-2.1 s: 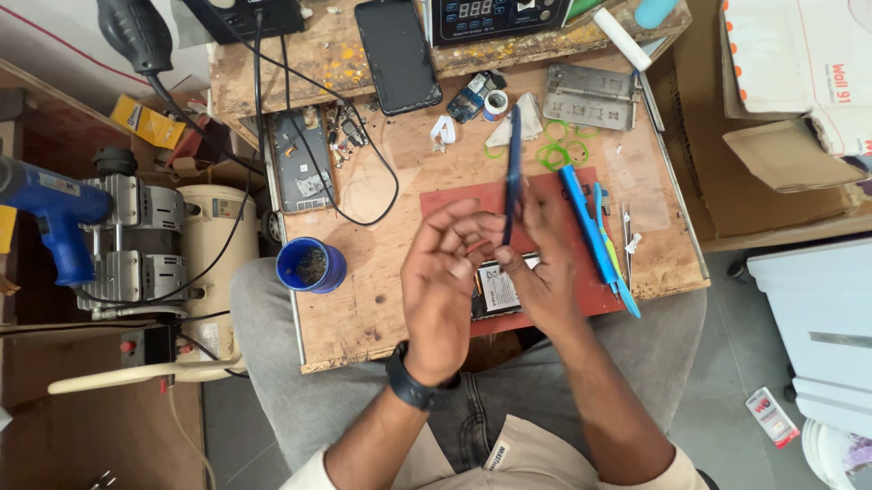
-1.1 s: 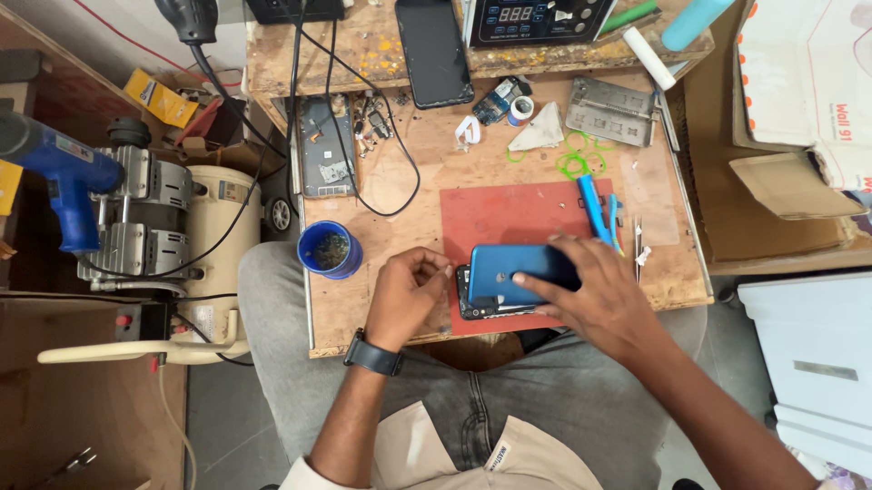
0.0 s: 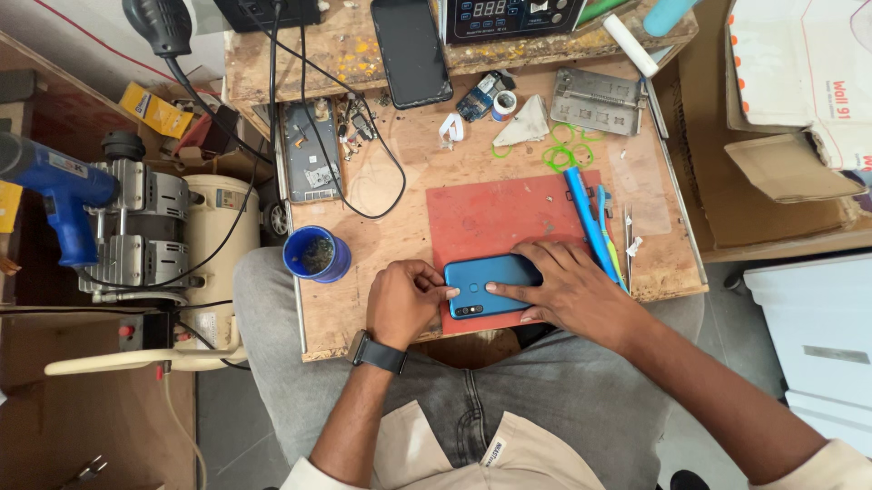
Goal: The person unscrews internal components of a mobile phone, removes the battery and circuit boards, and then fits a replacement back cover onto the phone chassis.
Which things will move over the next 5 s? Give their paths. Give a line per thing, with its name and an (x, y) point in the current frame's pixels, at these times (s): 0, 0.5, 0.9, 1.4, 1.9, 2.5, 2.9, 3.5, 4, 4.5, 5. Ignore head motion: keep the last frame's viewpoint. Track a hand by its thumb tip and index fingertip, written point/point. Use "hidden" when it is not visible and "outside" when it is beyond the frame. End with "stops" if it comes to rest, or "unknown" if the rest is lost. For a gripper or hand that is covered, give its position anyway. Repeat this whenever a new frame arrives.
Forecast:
blue phone back cover: (500, 284) (502, 286) (497, 283) (495, 280) (489, 267) (501, 262) (505, 258) (494, 263) (519, 269) (512, 263) (507, 271)
black smartphone body: hidden hidden hidden (500, 286) (494, 269) (509, 263) (514, 259) (507, 263) (535, 270) (526, 263) (521, 271)
left hand: (455, 294)/(438, 289) (454, 276)/(435, 292) (454, 268)/(433, 289) (470, 323)/(474, 272) (450, 273)/(471, 252) (484, 264)/(481, 253) (486, 262)/(480, 252) (518, 284)/(516, 258) (518, 274)/(525, 258) (505, 267)/(486, 257) (488, 272)/(487, 265)
right hand: (523, 325)/(488, 286) (530, 321)/(486, 289) (523, 320)/(488, 287) (522, 302)/(501, 267) (527, 279)/(506, 256) (536, 274)/(535, 260) (539, 273)/(543, 255) (540, 280)/(543, 265) (563, 272)/(555, 257) (537, 275)/(546, 254) (532, 287)/(536, 264)

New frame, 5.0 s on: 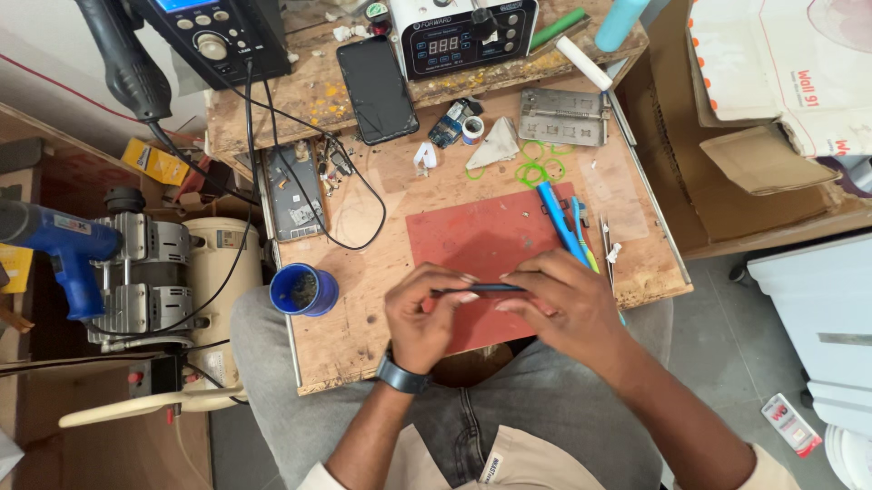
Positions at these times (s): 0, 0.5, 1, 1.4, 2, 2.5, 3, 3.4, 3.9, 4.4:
blue phone back cover: (484, 287) (477, 283) (479, 289) (499, 295) (496, 302) (454, 285) hidden hidden hidden hidden
black smartphone body: (484, 289) (477, 284) (479, 290) (499, 295) (496, 303) (451, 292) (434, 287) (432, 286) (436, 287) (454, 296)
thick blue pen-shaped tool: (563, 229) (563, 229) (563, 229) (563, 229) (563, 229) (563, 229) (563, 229) (575, 220) (579, 185) (588, 230)
left hand: (466, 289)/(464, 283) (447, 288)/(440, 279) (455, 298)/(451, 277) (478, 298)/(484, 283) (478, 306)/(484, 287) (449, 301)/(435, 288) (421, 285)/(428, 278) (417, 287)/(422, 277) (429, 287)/(431, 287) (456, 280)/(438, 251)
right hand: (509, 301)/(509, 278) (510, 297)/(514, 273) (529, 291)/(521, 281) (526, 303)/(531, 276) (511, 312)/(518, 280) (483, 320)/(488, 299) (498, 313)/(504, 285) (572, 247)/(583, 199) (570, 220)/(564, 200) (563, 199)/(558, 198)

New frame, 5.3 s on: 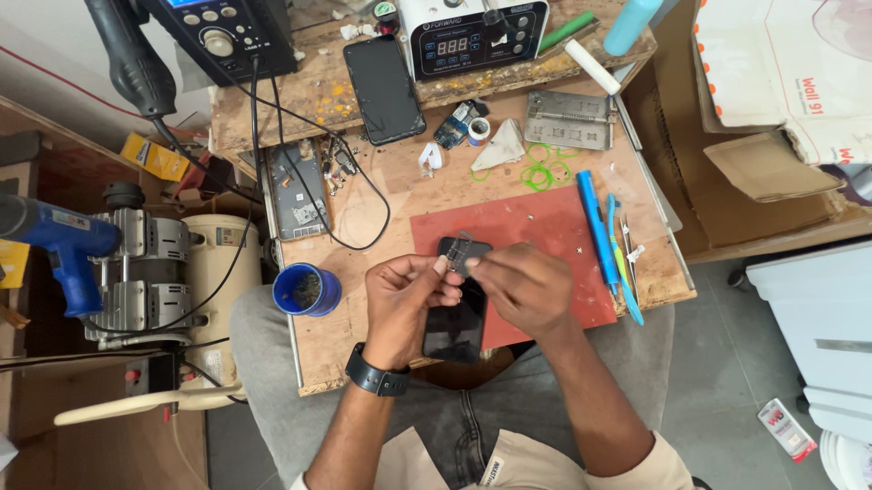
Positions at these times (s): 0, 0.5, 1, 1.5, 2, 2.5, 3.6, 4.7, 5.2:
black smartphone body: (456, 302) (456, 302) (456, 302) (456, 302) (464, 298) (478, 285) (468, 277) (428, 270) (404, 273)
small SIM card tray: (459, 253) (456, 252) (459, 256) (464, 257) (541, 215) (535, 224) hidden hidden hidden
left hand: (441, 263)/(450, 267) (439, 263)/(447, 261) (446, 267)/(451, 264) (451, 271)/(457, 265) (487, 305)/(424, 271) (458, 292)/(450, 283) (447, 287)/(442, 277) (435, 278)/(422, 264) (408, 280)/(398, 267)
right hand: (475, 267)/(477, 262) (471, 263)/(468, 255) (468, 257)/(475, 245) (470, 259)/(476, 233) (544, 218)/(556, 198) (537, 229)/(545, 205) (498, 278)/(495, 260) (487, 269)/(481, 221) (429, 322)/(419, 273)

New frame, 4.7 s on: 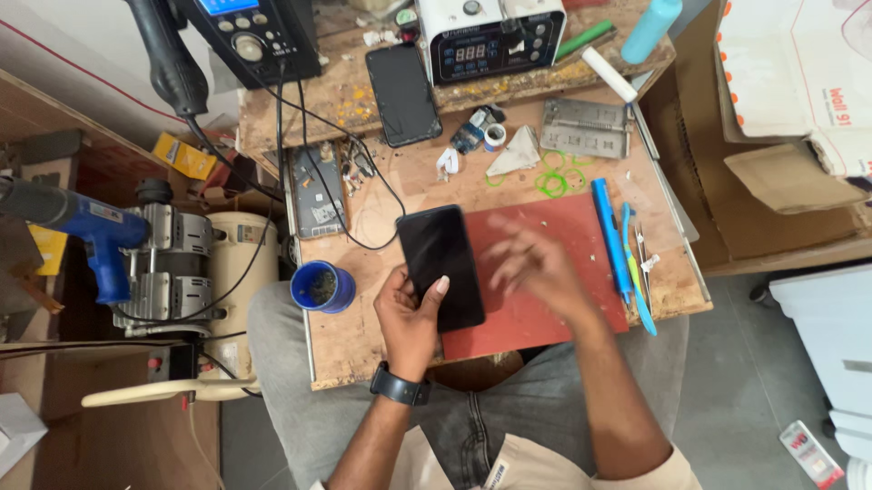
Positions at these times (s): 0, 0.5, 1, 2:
black smartphone body: (441, 268) (418, 270) (425, 282) (405, 309)
left hand: (448, 277)/(436, 263) (422, 278)/(413, 265) (426, 302)/(420, 295) (409, 328)/(377, 354)
right hand: (500, 270)/(496, 223) (441, 320)/(433, 272) (445, 310)/(439, 287) (486, 262)/(493, 274)

